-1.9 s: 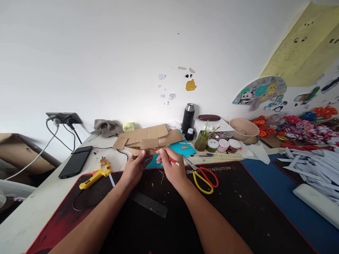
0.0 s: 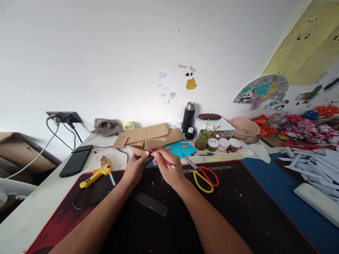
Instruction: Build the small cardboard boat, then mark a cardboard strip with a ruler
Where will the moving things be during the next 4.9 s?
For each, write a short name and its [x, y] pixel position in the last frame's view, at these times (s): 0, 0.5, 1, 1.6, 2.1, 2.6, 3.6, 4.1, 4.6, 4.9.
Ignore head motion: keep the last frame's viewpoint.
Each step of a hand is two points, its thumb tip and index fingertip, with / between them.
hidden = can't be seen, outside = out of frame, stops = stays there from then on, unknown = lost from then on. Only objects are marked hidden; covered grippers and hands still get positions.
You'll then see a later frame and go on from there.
red pencil: [163, 159] [162, 159] [162, 159] [171, 155] [169, 156] [168, 156] [168, 156] [171, 154] stops
right hand: [155, 152]/[152, 162] [155, 152]/[152, 161] [155, 152]/[152, 161] [165, 144]/[159, 151] [162, 147]/[155, 154] [162, 146]/[155, 153] [162, 146]/[156, 154] [165, 144]/[158, 150] stops

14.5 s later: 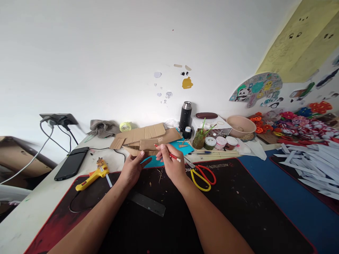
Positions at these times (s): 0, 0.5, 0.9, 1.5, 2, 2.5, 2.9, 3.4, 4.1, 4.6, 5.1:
right hand: [162, 144]/[155, 150] [162, 143]/[155, 150] [162, 143]/[155, 151] [163, 143]/[156, 150] [162, 144]/[155, 150] [155, 149]/[150, 153] stops

